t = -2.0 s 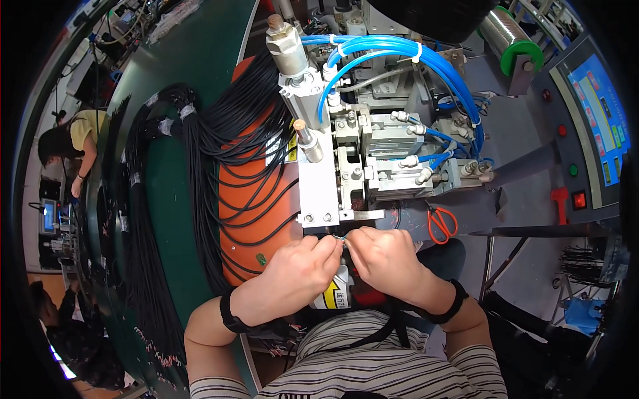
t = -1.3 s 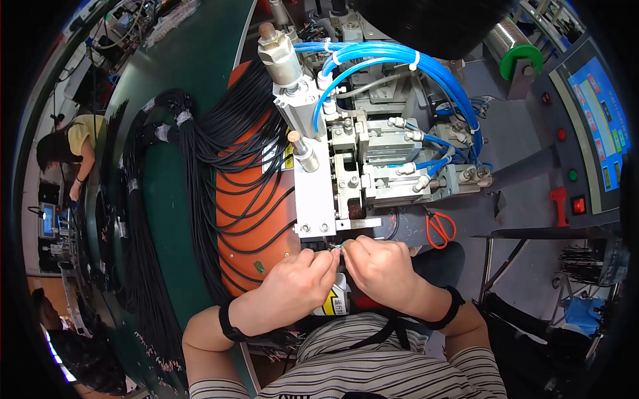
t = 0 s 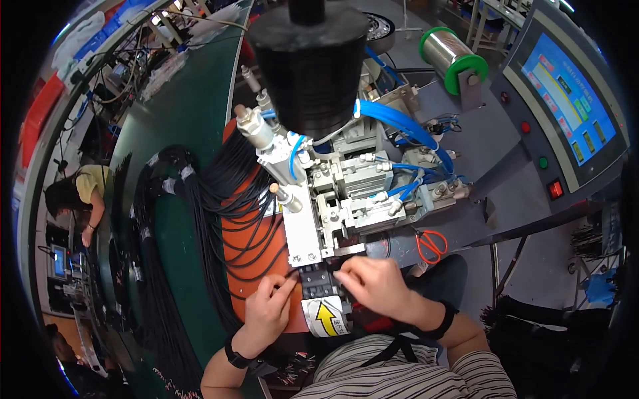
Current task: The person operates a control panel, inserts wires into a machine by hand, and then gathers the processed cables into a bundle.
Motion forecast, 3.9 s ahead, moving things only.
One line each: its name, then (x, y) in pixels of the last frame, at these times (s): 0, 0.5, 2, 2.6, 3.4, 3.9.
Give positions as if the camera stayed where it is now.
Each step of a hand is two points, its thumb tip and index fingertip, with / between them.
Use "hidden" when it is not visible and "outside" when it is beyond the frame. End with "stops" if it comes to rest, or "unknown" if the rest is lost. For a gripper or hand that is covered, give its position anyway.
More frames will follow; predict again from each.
left hand: (292, 296)/(295, 282) (330, 311)/(322, 278) (330, 295)/(328, 295) (328, 302)/(330, 310) (332, 301)/(327, 299) (329, 303)/(326, 308)
right hand: (339, 279)/(344, 274) (323, 320)/(317, 310) (344, 287)/(332, 274) (343, 289)/(330, 285) (341, 282)/(339, 277) (341, 290)/(337, 283)

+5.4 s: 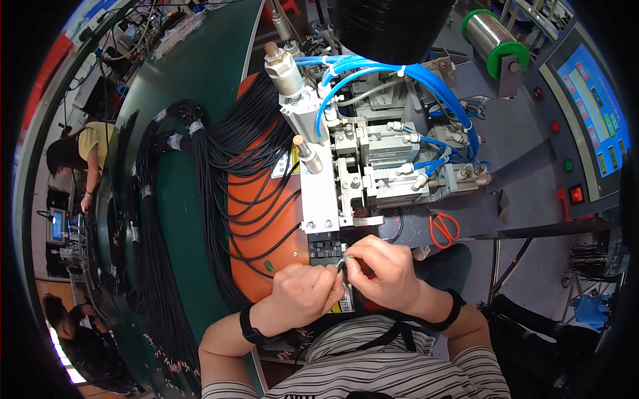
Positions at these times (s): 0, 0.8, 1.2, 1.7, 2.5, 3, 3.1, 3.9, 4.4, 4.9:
black cable with stripped coloured wires: (260, 272) (259, 273) (257, 275) (258, 274) (256, 272) (243, 257) (239, 250) (264, 252) stops
bunch of black cables with metal connectors: (255, 112) (255, 112) (255, 112) (255, 112) (255, 112) (255, 112) (255, 112) (255, 112) (226, 81) (121, 86)
left hand: (337, 275)/(333, 274) (328, 273)/(333, 260) (321, 270)/(332, 248) (322, 274)/(343, 251) (326, 272)/(342, 248) (293, 259)/(305, 243) (286, 246)/(296, 231) (318, 67)/(313, 76) (318, 69)/(307, 57) (209, 64)/(212, 59)
right hand: (351, 256)/(349, 251) (354, 259)/(355, 256) (353, 251)/(356, 249) (353, 253)/(354, 249) (353, 249)/(355, 243) (352, 248)/(358, 246) (355, 252)/(362, 250) (303, 303)/(305, 299) stops

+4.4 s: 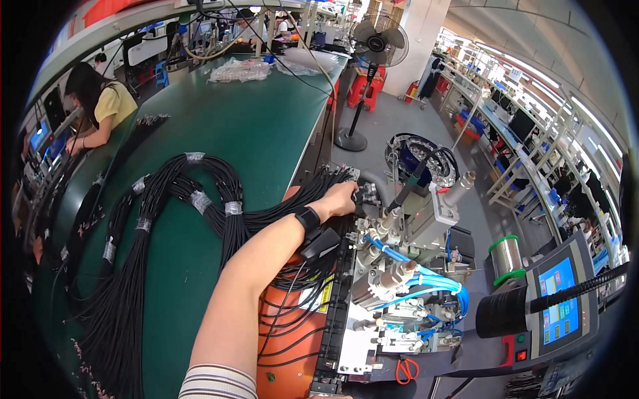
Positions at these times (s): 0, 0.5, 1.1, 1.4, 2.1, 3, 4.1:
bunch of black cables with metal connectors: (305, 201) (282, 202) (285, 211) (287, 213) (294, 225) (298, 229) (304, 239)
bunch of black cables with stripped coloured ends: (234, 244) (234, 244) (234, 244) (234, 244) (234, 244) (234, 244) (208, 338)
left hand: (356, 207)/(351, 190) (296, 171)/(297, 164) (296, 180)/(299, 168) (295, 182)/(296, 169) (286, 188)/(292, 176) (289, 193)/(294, 183) (210, 317)/(195, 277)

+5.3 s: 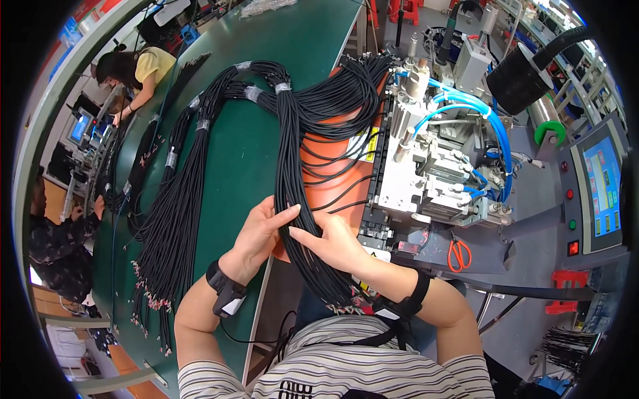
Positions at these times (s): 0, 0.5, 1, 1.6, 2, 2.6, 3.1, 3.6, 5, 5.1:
bunch of black cables with stripped coloured ends: (297, 227) (325, 233) (318, 214) (322, 201) (320, 207) (321, 205) (321, 206) (321, 206) (314, 211) (314, 209)
left hand: (296, 207)/(297, 197) (271, 230)/(268, 203) (364, 259)/(374, 245) (361, 269)/(378, 245) (375, 257)/(380, 243) (377, 263)/(379, 248) (380, 260)/(377, 251) (381, 260)/(376, 253) (366, 258)/(385, 236) (366, 256)/(384, 236)
right hand: (295, 227)/(297, 228) (359, 277)/(343, 289) (405, 252)/(384, 257) (382, 254)/(379, 247) (386, 246)/(391, 232) (391, 253)/(385, 243) (394, 248)/(388, 241) (394, 248)/(387, 242) (390, 243)/(393, 241) (390, 245)/(393, 243)

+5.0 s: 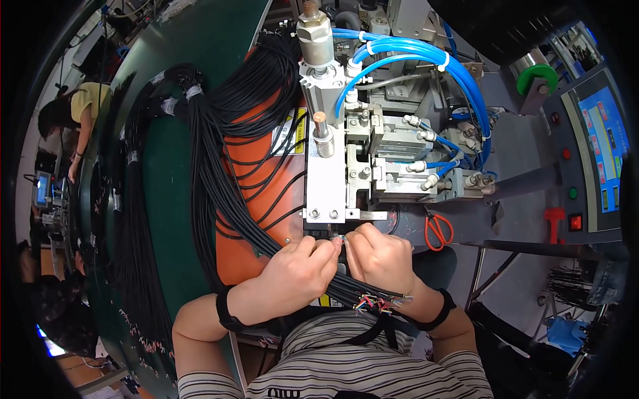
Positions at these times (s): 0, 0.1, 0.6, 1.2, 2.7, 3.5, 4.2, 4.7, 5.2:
bunch of black cables with stripped coloured ends: (250, 229) (250, 227) (248, 230) (230, 221) (249, 226) (249, 223) (250, 222) (243, 229) (245, 230)
left hand: (322, 268)/(338, 240) (322, 266)/(337, 239) (321, 267)/(339, 242) (296, 259)/(308, 240) (335, 276)/(331, 262) (331, 286)/(324, 272) (331, 285)/(326, 272) (317, 269)/(332, 241) (322, 267)/(339, 241)
right hand: (348, 244)/(351, 241) (349, 245)/(352, 242) (350, 244)/(350, 236) (351, 239)/(354, 236) (345, 262)/(339, 245) (344, 263)/(333, 252) (348, 263)/(339, 259) (353, 245)/(357, 246) (350, 245)/(354, 243)

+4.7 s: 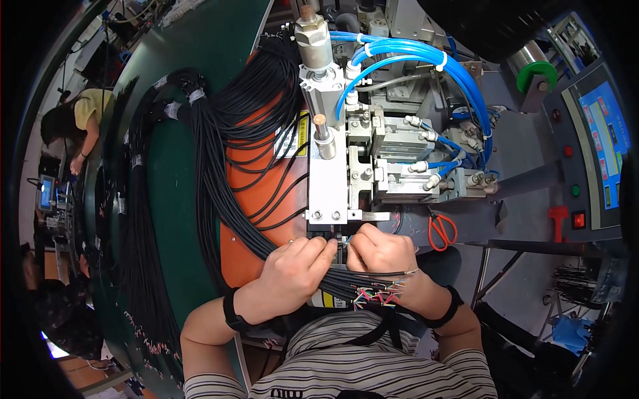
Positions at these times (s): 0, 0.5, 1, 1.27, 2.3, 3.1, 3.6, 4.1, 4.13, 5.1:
bunch of black cables with stripped coloured ends: (248, 231) (249, 232) (232, 231) (239, 231) (244, 238) (247, 237) (247, 237) (240, 243) stops
left hand: (321, 270)/(335, 243) (326, 268)/(342, 242) (304, 264)/(315, 239) (300, 286)/(313, 260) (338, 277)/(343, 256) (342, 279)/(340, 264) (334, 283)/(340, 268) (319, 272)/(334, 242) (320, 271)/(334, 242) (320, 272)/(341, 242)
right hand: (356, 246)/(360, 247) (353, 246)/(357, 244) (353, 242)/(355, 239) (351, 269)/(344, 257) (352, 260)/(346, 246) (356, 258)/(345, 252) (353, 257)/(351, 252) (353, 247)/(356, 246) (354, 248)/(356, 246) (353, 249)/(353, 241)

